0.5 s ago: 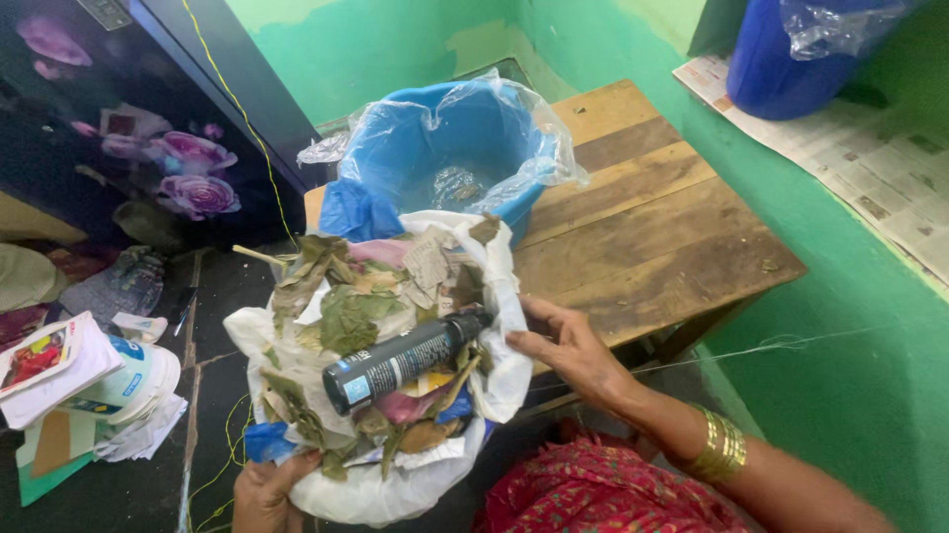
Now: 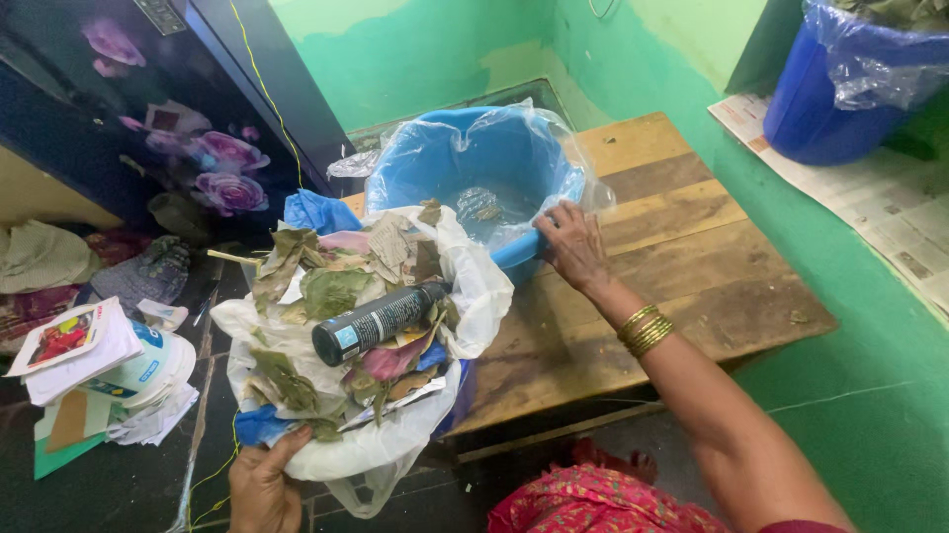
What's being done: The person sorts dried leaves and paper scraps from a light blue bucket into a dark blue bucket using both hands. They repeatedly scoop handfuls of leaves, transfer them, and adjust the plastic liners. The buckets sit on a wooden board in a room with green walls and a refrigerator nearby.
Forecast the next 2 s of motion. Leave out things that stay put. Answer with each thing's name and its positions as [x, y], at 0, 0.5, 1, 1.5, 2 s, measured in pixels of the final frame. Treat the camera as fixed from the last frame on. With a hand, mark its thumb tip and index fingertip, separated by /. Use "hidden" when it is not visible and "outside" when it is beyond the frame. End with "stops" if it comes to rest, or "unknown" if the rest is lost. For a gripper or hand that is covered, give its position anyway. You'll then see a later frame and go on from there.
dark blue bucket with white liner and mixed trash: [363, 333] [395, 290] [579, 200] [659, 169] [659, 159]
light blue bucket with clear liner: [474, 185] [605, 200] [873, 213] outside [947, 203]
left hand: [303, 435]/[296, 420] [337, 372]/[333, 364] [504, 254]/[498, 238] [571, 204]/[566, 189] [575, 187]/[571, 181]
right hand: [540, 255]/[534, 221] [680, 274]/[678, 257] [907, 333]/[919, 314] outside outside

